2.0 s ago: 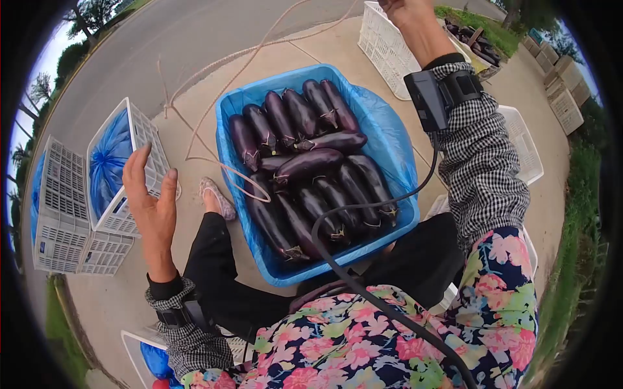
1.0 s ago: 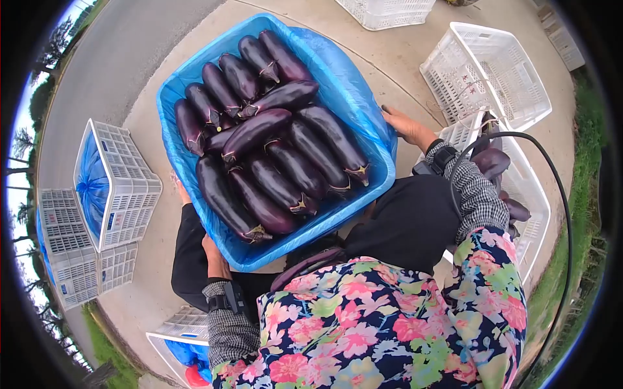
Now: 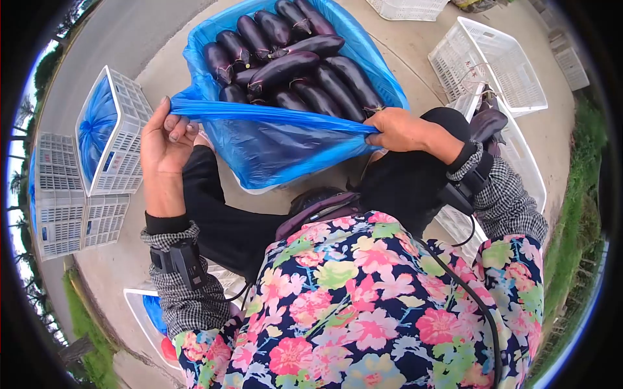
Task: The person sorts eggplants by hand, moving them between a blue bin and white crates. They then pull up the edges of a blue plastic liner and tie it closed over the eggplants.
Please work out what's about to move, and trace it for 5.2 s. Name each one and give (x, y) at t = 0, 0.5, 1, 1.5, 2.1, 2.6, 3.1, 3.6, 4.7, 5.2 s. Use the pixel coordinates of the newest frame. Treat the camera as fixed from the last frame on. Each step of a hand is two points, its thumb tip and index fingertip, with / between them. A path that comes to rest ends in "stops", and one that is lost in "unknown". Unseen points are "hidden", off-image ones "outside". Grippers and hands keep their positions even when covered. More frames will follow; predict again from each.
blue plastic liner bag: (287, 122) (309, 77) (314, 102) (286, 55) (309, 80) (314, 86) (299, 81) (339, 74) (324, 76) (319, 73)
left hand: (165, 99)/(165, 114) (114, 91)/(120, 100) (190, 80)/(210, 90) (135, 37)/(136, 39) outside (195, 55)/(163, 29) (221, 25)/(223, 16) (237, 15)/(234, 2) outside outside
right hand: (370, 146)/(367, 139) outside (391, 14)/(374, 31) outside outside outside (251, 54)/(243, 11) (209, 24)/(202, 13) outside (368, 31)/(363, 22)

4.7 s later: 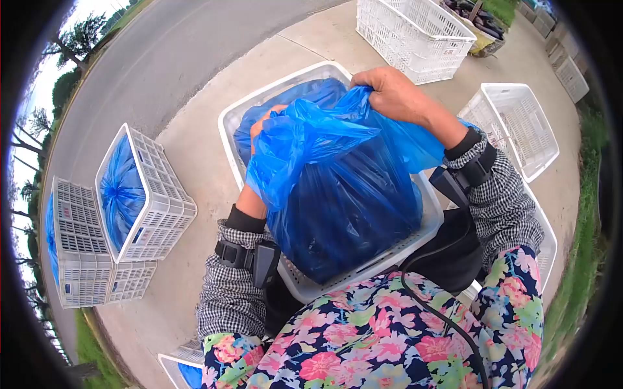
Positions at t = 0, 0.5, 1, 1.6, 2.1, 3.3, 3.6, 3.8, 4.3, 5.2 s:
blue plastic liner bag: (336, 175) (334, 172) (335, 170) (355, 150) (345, 142) (314, 176) (312, 176) (312, 167) (292, 145) (308, 162)
left hand: (286, 119)/(297, 108) (296, 116)/(299, 105) (308, 109)/(303, 92) (353, 112)/(349, 91) (331, 106)/(335, 107) (259, 207)/(231, 166) (275, 193)/(245, 152) (305, 173)/(301, 142) (333, 151)/(324, 121) (315, 137)/(324, 145)
right hand: (361, 102)/(353, 98) (369, 141)/(364, 130) (303, 80)/(296, 68) (332, 116)/(323, 104) (358, 58)/(339, 22) (304, 152)/(298, 141) (307, 147)/(305, 138) (310, 158)/(306, 147) (302, 177)/(289, 166) (305, 182)/(288, 157)

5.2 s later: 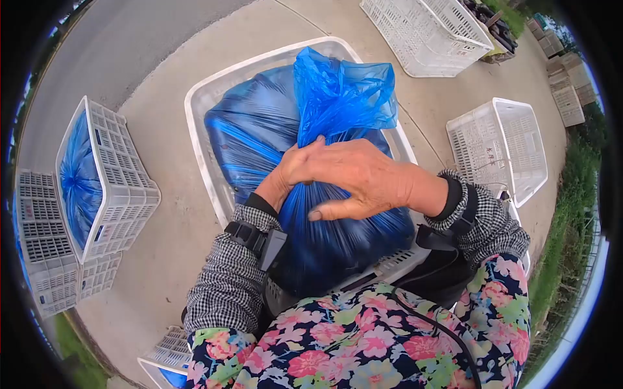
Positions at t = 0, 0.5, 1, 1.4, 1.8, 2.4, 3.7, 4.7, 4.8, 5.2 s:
blue plastic liner bag: (307, 170) (324, 177) (309, 183) (308, 176) (311, 177) (317, 179) (304, 172) (299, 183) (298, 184) (303, 173)
left hand: (320, 139)/(329, 148) (336, 149)/(321, 170) (341, 147)/(328, 171) (335, 157)/(333, 164) (336, 159)/(332, 165) (333, 163)/(332, 167) (321, 175)/(310, 178) (312, 149)/(316, 145) (311, 149)/(314, 143) (306, 145)/(300, 142)
right hand: (315, 219)/(293, 179) (349, 161)/(325, 141) (304, 132)/(294, 88) (346, 164)/(327, 141) (335, 154)/(324, 116) (350, 163)/(328, 127) (296, 201)/(288, 203) (310, 129)/(305, 129) (308, 125)/(300, 125) (316, 161)/(317, 144)

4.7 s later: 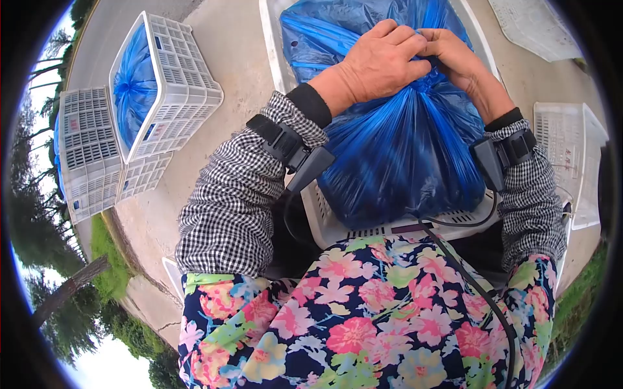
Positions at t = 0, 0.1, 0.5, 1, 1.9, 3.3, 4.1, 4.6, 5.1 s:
blue plastic liner bag: (389, 107) (389, 107) (393, 96) (395, 125) (401, 102) (408, 120) (401, 128) (399, 110) (387, 91)
left hand: (415, 72)/(420, 69) (414, 71)/(418, 66) (407, 66)/(400, 61) (412, 78)/(410, 84) (424, 83)/(420, 70) (425, 70)/(424, 60) (441, 82)/(440, 76) (433, 83)/(430, 77) (389, 38)/(384, 37)
right hand: (413, 51)/(406, 50) (413, 45)/(402, 42) (416, 87)/(421, 69) (422, 88)/(421, 74) (439, 100)/(443, 91) (444, 80)/(444, 76) (448, 56)/(446, 63) (432, 49)/(429, 55) (418, 68)/(416, 68)

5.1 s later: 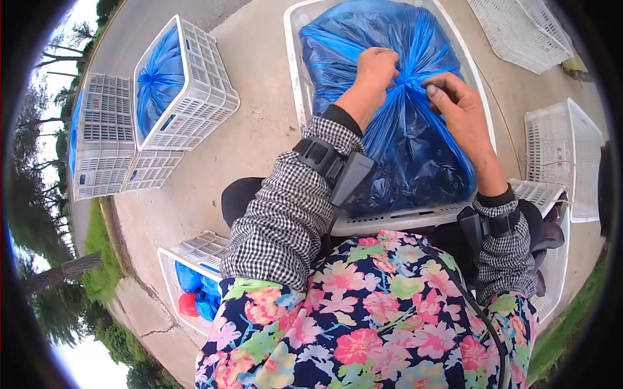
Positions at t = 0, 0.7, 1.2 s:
blue plastic liner bag: (394, 107) (405, 93) (405, 93)
left hand: (401, 59)/(395, 56) (395, 73)/(394, 78) (398, 106)/(397, 101)
right hand: (429, 92)/(426, 91) (397, 127)/(406, 129) (355, 137)/(360, 132)

